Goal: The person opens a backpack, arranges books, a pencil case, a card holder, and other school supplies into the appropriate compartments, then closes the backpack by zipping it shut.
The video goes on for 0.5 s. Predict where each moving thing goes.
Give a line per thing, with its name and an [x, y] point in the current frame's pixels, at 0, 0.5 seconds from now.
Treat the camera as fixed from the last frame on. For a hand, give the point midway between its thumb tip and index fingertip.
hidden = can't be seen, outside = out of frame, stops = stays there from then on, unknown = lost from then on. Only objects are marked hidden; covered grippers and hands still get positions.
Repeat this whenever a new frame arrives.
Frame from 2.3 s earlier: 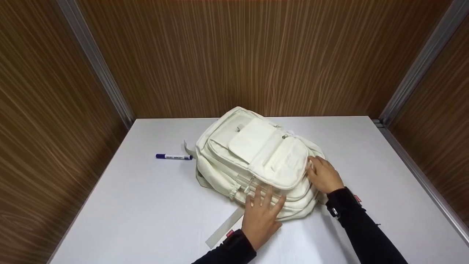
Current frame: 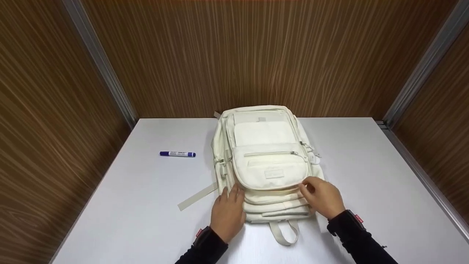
left hand: [246, 197] [258, 204]

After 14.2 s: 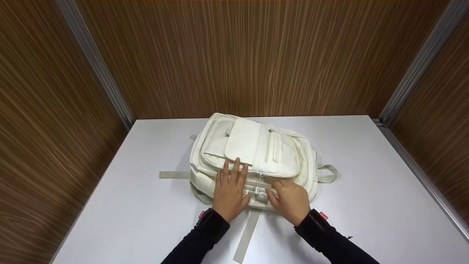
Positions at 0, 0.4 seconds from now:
right hand: [276, 189] [261, 189]

